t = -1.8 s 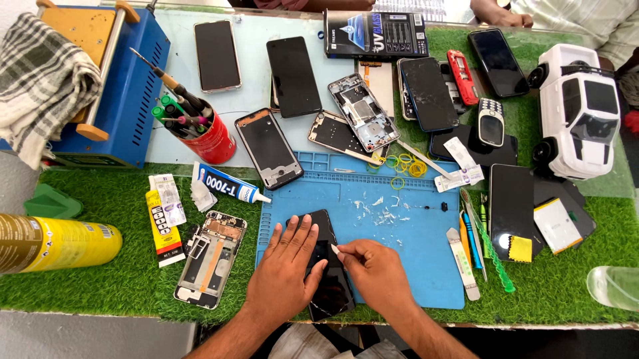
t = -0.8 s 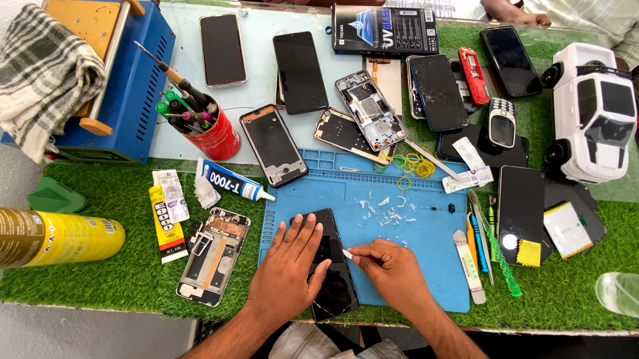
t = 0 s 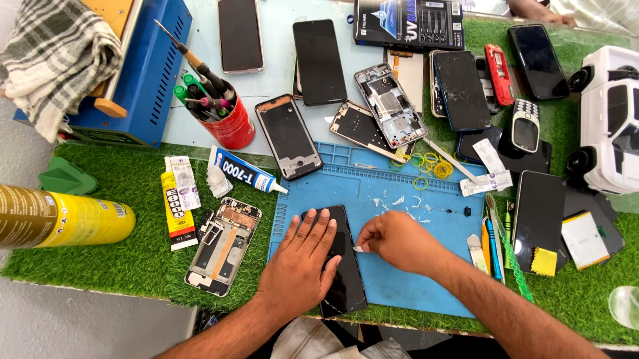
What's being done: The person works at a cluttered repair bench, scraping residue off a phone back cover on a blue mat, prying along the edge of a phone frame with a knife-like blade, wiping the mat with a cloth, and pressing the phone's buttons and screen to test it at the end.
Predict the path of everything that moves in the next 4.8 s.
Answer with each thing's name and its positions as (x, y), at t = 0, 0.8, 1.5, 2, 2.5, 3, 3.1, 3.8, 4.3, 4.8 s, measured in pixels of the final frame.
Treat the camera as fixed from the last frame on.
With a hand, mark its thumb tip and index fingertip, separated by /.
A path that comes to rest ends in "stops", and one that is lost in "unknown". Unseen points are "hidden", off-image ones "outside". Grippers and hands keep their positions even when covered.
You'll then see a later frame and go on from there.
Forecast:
small scalpel blade: (358, 249) (363, 241) (357, 236) (357, 237) (356, 234) (352, 230) (354, 228) (354, 231) (351, 232) (349, 235)
right hand: (363, 247)/(361, 246) (369, 250)/(366, 240) (366, 243)/(361, 237) (367, 245)/(361, 236) (364, 239)/(357, 230) (364, 241)/(352, 231) (367, 243)/(352, 228) (364, 239)/(356, 229) (363, 239)/(354, 232) (365, 250)/(353, 234)

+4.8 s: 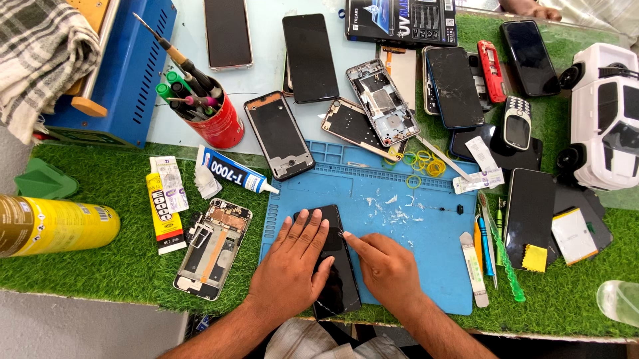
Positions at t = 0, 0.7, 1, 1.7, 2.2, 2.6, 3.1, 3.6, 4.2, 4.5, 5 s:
cracked black smartphone: (334, 261) (319, 250) stops
small scalpel blade: (342, 234) (463, 251) (448, 255) (444, 244) (442, 245) (440, 244) (445, 242) (455, 241) (465, 243) (454, 245) (419, 234)
left hand: (330, 261)/(323, 222) (401, 270)/(400, 252) (414, 268)/(415, 251) (403, 247)/(407, 240) (401, 246)/(401, 239) (403, 247)/(405, 240) (402, 255)/(404, 248) (399, 252)/(393, 247) (414, 253)/(414, 245) (419, 262)/(425, 231) (384, 245)/(367, 242)
right hand: (359, 249)/(347, 233) (465, 251)/(459, 248) (457, 250)/(445, 250) (450, 240)/(440, 242) (448, 239)/(439, 241) (448, 241)/(437, 241) (451, 240)/(442, 241) (462, 238)/(454, 237) (470, 243)/(462, 238) (463, 245)/(451, 241) (430, 238)/(428, 225)

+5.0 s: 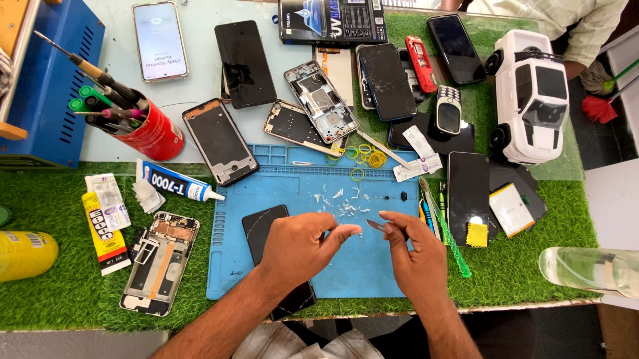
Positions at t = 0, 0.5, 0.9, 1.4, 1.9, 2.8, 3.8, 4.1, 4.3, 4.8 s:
cracked black smartphone: (272, 251) (272, 251) (272, 251) (272, 251) (282, 262) (275, 255) (188, 202) (73, 243) (93, 259) (164, 244)
small scalpel blade: (376, 225) (385, 229) (386, 230) (389, 233) stops
left hand: (344, 240)/(329, 240) (338, 227)/(336, 200) (349, 206)/(368, 186) (403, 283)/(429, 215) (285, 223)/(282, 190) (261, 227)/(255, 209) (154, 196)/(142, 172) (17, 204)/(6, 172) (61, 214)/(62, 181) (160, 206)/(159, 177)
right hand: (388, 228)/(385, 217) (393, 234)/(395, 224) (364, 188)/(359, 191) (352, 237)/(378, 188) (310, 286)/(312, 255) (283, 305)/(294, 264) (355, 286)/(363, 254) (371, 276)/(377, 250) (370, 271)/(376, 246) (372, 277)/(377, 253)

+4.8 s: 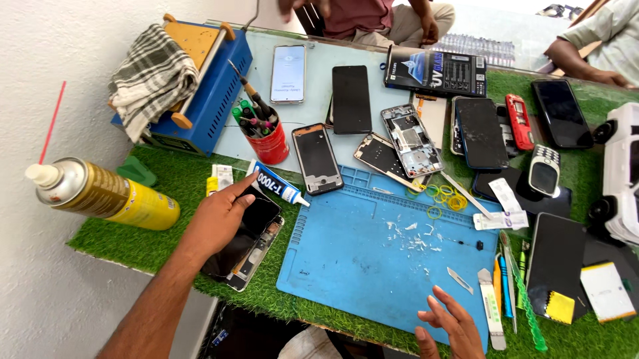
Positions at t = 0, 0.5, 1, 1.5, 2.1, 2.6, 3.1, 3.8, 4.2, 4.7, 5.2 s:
cracked black smartphone: (243, 232) (266, 218) (254, 224) stops
pink-backed smartphone: (561, 113) (561, 113) (551, 107) (556, 110) (446, 276) (397, 290) (392, 295) (375, 304) (442, 335) (576, 355) outside
black phone case: (561, 113) (561, 113) (551, 107) (556, 110) (447, 277) (398, 290) (393, 296) (381, 302) (395, 301) (462, 200) (570, 184)
left hand: (250, 200)/(254, 176) (260, 219)/(255, 190) (311, 267)/(318, 251) (318, 269)/(327, 256) (313, 251)/(321, 240) (352, 246)/(382, 253) (357, 249)/(385, 256) (371, 249)/(375, 246) (385, 261)/(388, 252) (415, 182)/(432, 177) (514, 189)/(533, 168)
right hand: (422, 323)/(432, 299) (475, 292)/(491, 264) (530, 121)/(570, 104) (520, 122)/(575, 122) (448, 322)/(430, 270) (380, 319)/(438, 279) (399, 341)/(435, 283) (404, 318)/(405, 270) (402, 351)/(464, 292) outside/(569, 296) outside/(511, 313)

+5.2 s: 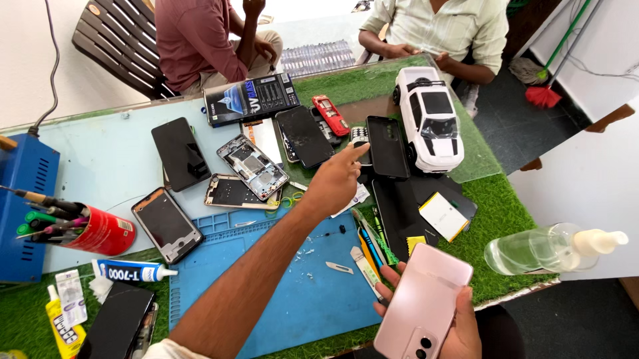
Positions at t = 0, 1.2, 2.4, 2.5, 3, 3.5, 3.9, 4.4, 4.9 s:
pink-backed smartphone: (423, 304) (372, 242) (364, 228) (364, 228) (429, 246) (455, 251) (443, 242) (428, 245) (428, 245)
gold-edged phone frame: (239, 192) (239, 192) (239, 192) (239, 192) (239, 192) (225, 181) (228, 173) (230, 184) (225, 184)
left hand: (360, 167)/(367, 143) (297, 187)/(341, 187) (178, 308)/(185, 290) (184, 305)/(188, 287) (252, 238)/(252, 222) (266, 207)/(262, 200) (254, 201)/(253, 195) (275, 219)/(278, 217) (279, 217)/(277, 215)
right hand: (471, 283)/(410, 265) (331, 216)/(298, 213) (350, 249)/(370, 212) (351, 247)/(371, 210) (420, 263)/(445, 225) (441, 263)/(474, 241) (429, 250)/(454, 227) (331, 217)/(297, 212) (324, 212)/(316, 210)

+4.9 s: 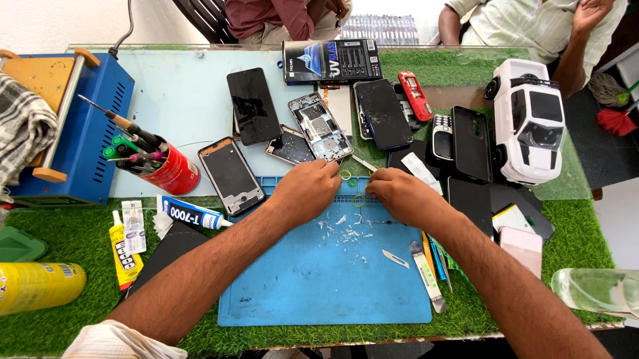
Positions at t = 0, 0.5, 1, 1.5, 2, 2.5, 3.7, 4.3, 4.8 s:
bunch of yellow rubber bands: (351, 179) (365, 152) (377, 152) stops
long flat metal pry tool: (364, 164) (373, 167) (380, 170) (437, 199) (433, 204) stops
left hand: (328, 191)/(326, 189) (346, 154)/(348, 149) (371, 186)/(362, 178) (375, 186)/(369, 180) (366, 179)/(363, 176) (368, 179)/(361, 173) (344, 179)/(345, 179) (345, 201)/(342, 196) (349, 161)/(347, 162)
right hand: (375, 197)/(367, 193) (368, 160)/(363, 150) (396, 184)/(394, 181) (450, 228)/(448, 220) (441, 234)/(440, 225) (442, 237)/(440, 229) (446, 240)/(444, 231) stops

